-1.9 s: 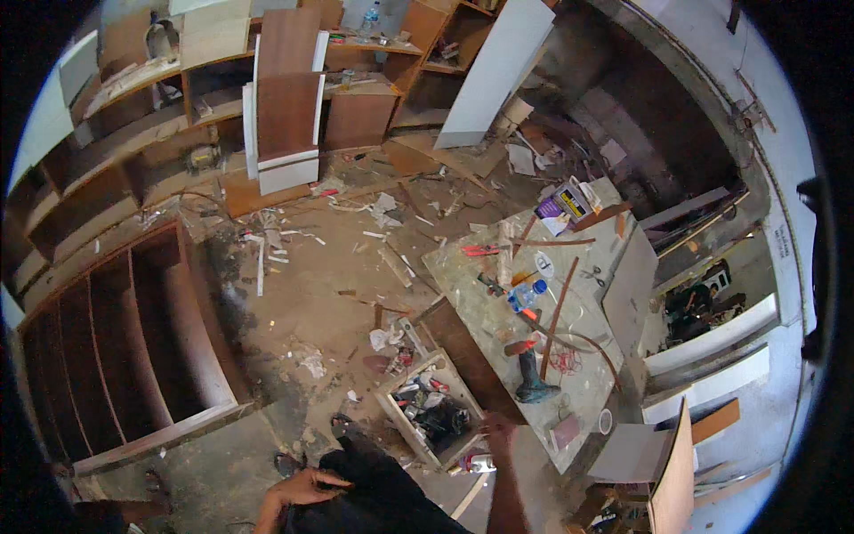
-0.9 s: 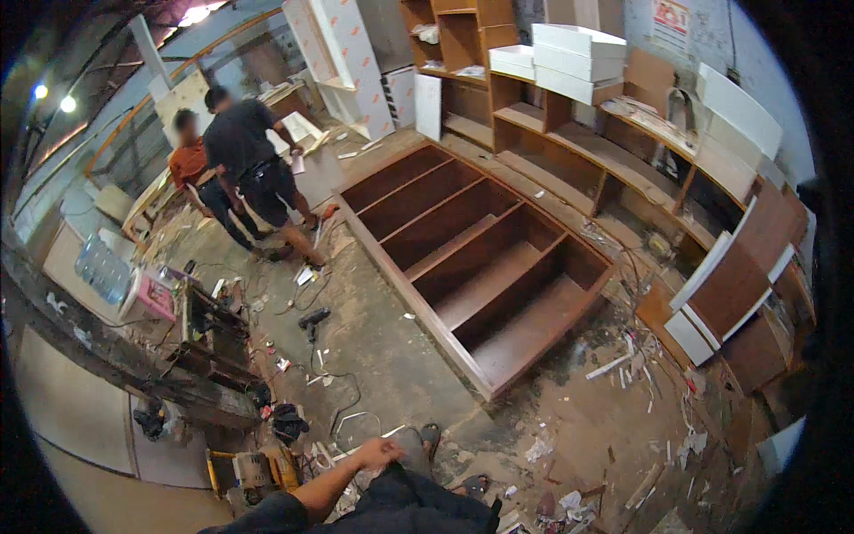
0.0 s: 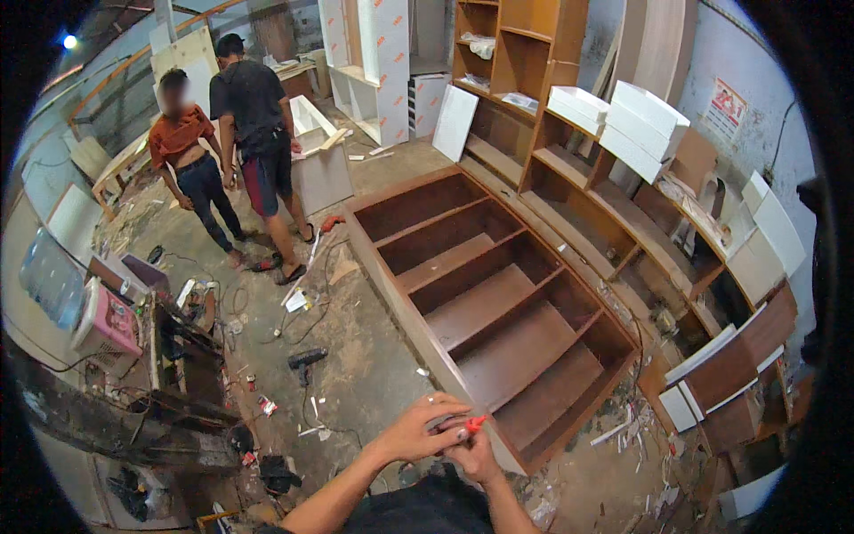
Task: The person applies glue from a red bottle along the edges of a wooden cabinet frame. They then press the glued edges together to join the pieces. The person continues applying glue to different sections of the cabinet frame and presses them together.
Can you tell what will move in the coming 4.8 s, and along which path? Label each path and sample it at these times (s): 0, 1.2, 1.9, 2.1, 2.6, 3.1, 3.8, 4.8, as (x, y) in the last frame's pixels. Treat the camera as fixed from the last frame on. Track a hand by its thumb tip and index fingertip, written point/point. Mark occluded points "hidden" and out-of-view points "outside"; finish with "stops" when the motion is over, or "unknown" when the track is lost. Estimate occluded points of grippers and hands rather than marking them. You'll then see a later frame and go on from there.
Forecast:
brown glue bottle with red nozzle: (462, 427) hidden hidden hidden hidden hidden (346, 151) (359, 202)
left hand: (463, 433)/(470, 406) (332, 235)/(330, 232) (197, 477)/(186, 492) (163, 456)/(150, 472) (157, 453)/(151, 464) (228, 462)/(229, 474) (272, 363)/(274, 367) (331, 270)/(328, 279)
right hand: (449, 447)/(449, 429) (375, 188)/(364, 192) (263, 180)/(258, 183) (261, 189)/(257, 191) (278, 180)/(280, 185) (348, 160)/(344, 166) (356, 143)/(347, 148) (360, 199)/(360, 202)

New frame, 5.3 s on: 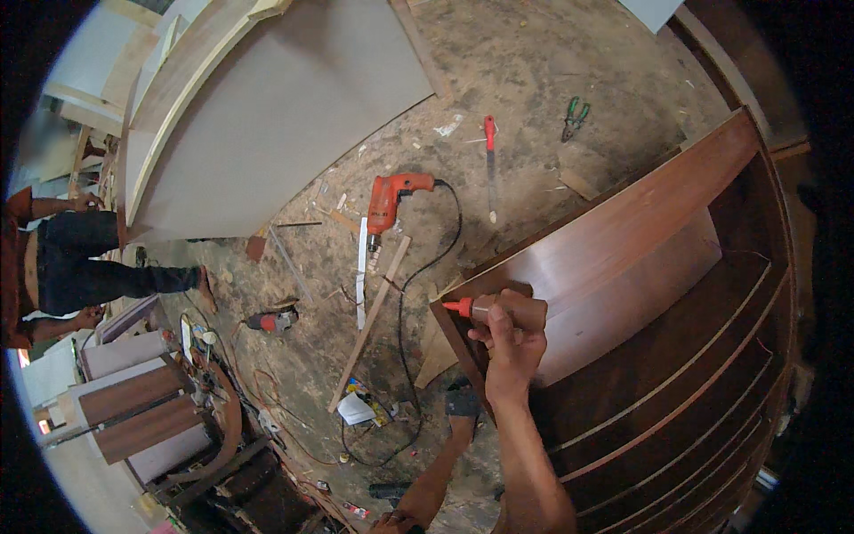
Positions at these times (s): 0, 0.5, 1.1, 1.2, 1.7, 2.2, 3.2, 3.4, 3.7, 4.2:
brown glue bottle with red nozzle: (504, 311) (500, 311) (495, 319) (493, 317) (519, 372) (545, 441) (578, 524) (583, 533) outside outside
left hand: outside/(415, 519) outside/(420, 524) outside/(418, 521) outside/(419, 519) outside/(423, 528) outside/(425, 532) outside outside outside outside
right hand: (497, 308)/(507, 293) (483, 312)/(502, 292) (473, 325)/(497, 302) (471, 322)/(494, 299) (496, 377)/(522, 356) (525, 447)/(546, 431) (565, 528)/(581, 518) outside/(585, 529) outside outside

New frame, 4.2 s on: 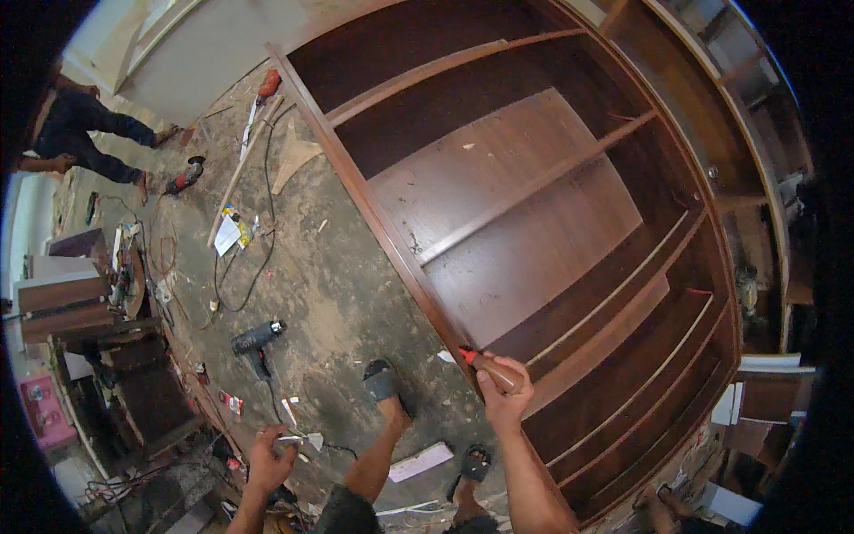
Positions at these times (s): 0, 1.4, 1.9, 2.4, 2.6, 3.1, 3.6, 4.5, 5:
brown glue bottle with red nozzle: (495, 370) (570, 503) (581, 523) (589, 528) (595, 528) (644, 530) (657, 494) (632, 474) (587, 505)
left hand: (293, 448)/(286, 432) outside outside outside outside outside outside (672, 503)/(654, 508) (668, 506)/(662, 505)
right hand: (479, 374)/(495, 360) (563, 508)/(571, 497) (572, 527)/(580, 519) (581, 533)/(587, 524) (593, 532)/(593, 527) (655, 520)/(644, 527) (670, 483)/(657, 487) (632, 476)/(623, 475) (587, 513)/(578, 504)

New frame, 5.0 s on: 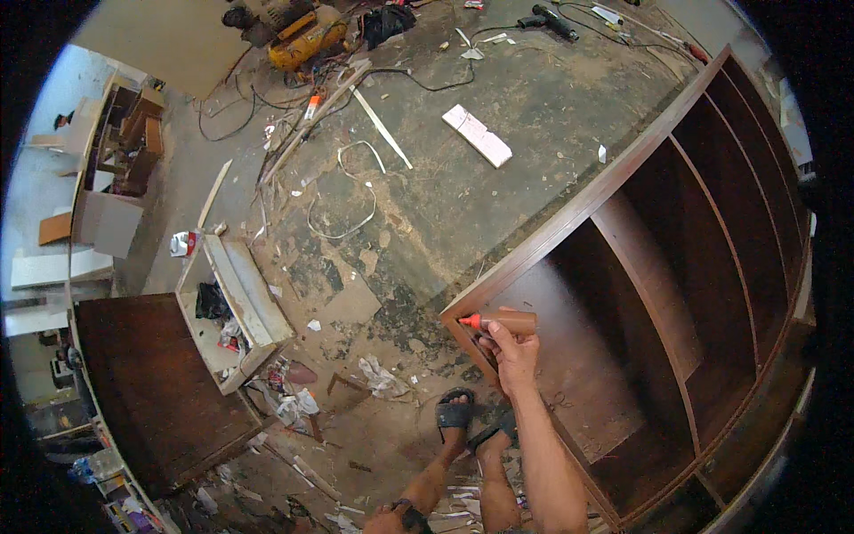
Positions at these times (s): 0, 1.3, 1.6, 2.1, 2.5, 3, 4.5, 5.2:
brown glue bottle with red nozzle: (504, 322) (505, 338) (494, 322) (544, 394) (584, 458) (606, 499) outside (658, 494)
left hand: (417, 519)/(410, 510) (419, 532)/(411, 518) (423, 533)/(413, 515) outside/(434, 525) outside/(437, 530) outside/(452, 526) outside outside/(494, 513)
right hand: (494, 325)/(501, 308) (487, 341)/(502, 322) (478, 331)/(490, 313) (528, 402)/(536, 383) (570, 466)/(578, 450) (596, 505)/(603, 492) (649, 533)/(645, 530) (669, 485)/(662, 484)

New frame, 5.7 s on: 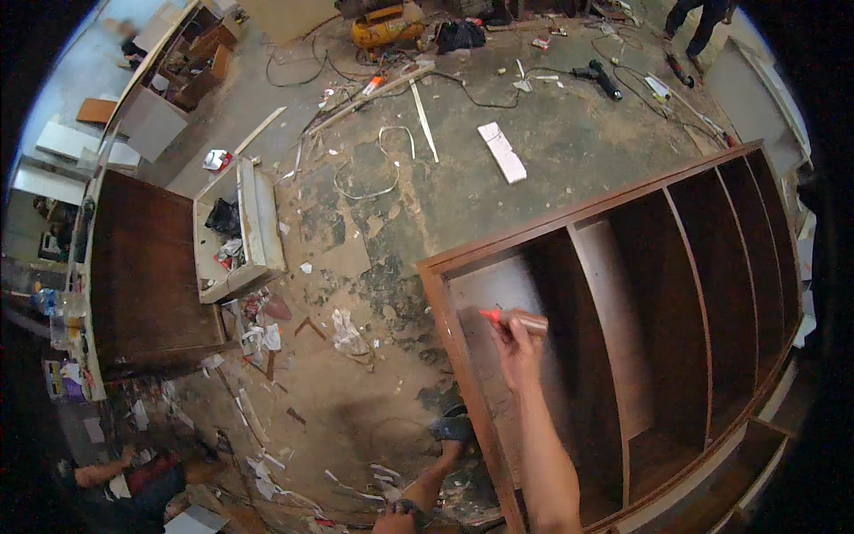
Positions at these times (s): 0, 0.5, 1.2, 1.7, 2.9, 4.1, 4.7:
brown glue bottle with red nozzle: (518, 320) (481, 289) (475, 292) (493, 348) (538, 526) (572, 533) outside
left hand: (423, 527)/(413, 514) (421, 525)/(412, 515) (422, 527)/(417, 516) (421, 532)/(419, 527) outside outside outside
right hand: (517, 322)/(517, 309) (475, 287)/(482, 278) (461, 295)/(475, 282) (477, 351)/(487, 339) (527, 531)/(534, 521) (576, 533)/(569, 530) outside

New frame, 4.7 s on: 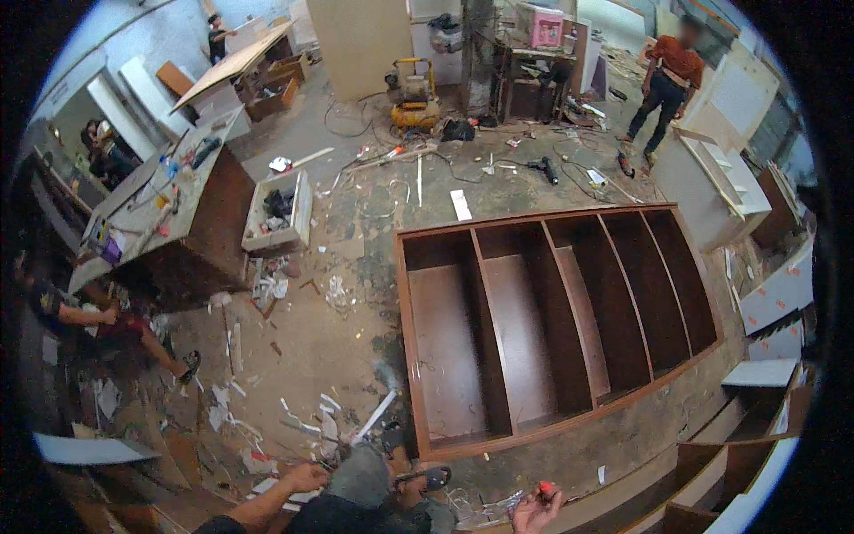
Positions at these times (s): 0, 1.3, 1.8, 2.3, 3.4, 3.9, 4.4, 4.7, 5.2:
brown glue bottle with red nozzle: (546, 491) (667, 419) (644, 435) (649, 424) (638, 421) (629, 396) (565, 396) (474, 428) (442, 432)
left hand: (326, 478)/(327, 476) outside outside outside outside (473, 516)/(462, 512) (604, 490)/(579, 501) (587, 479)/(572, 482) (582, 484)/(569, 489)
right hand: (563, 493)/(551, 488) (678, 413)/(669, 409) (655, 426)/(645, 426) (661, 416)/(649, 415) (648, 411)/(636, 412) (638, 387)/(624, 389) (566, 393)/(558, 396) (475, 430)/(469, 423) (440, 437)/(437, 426)

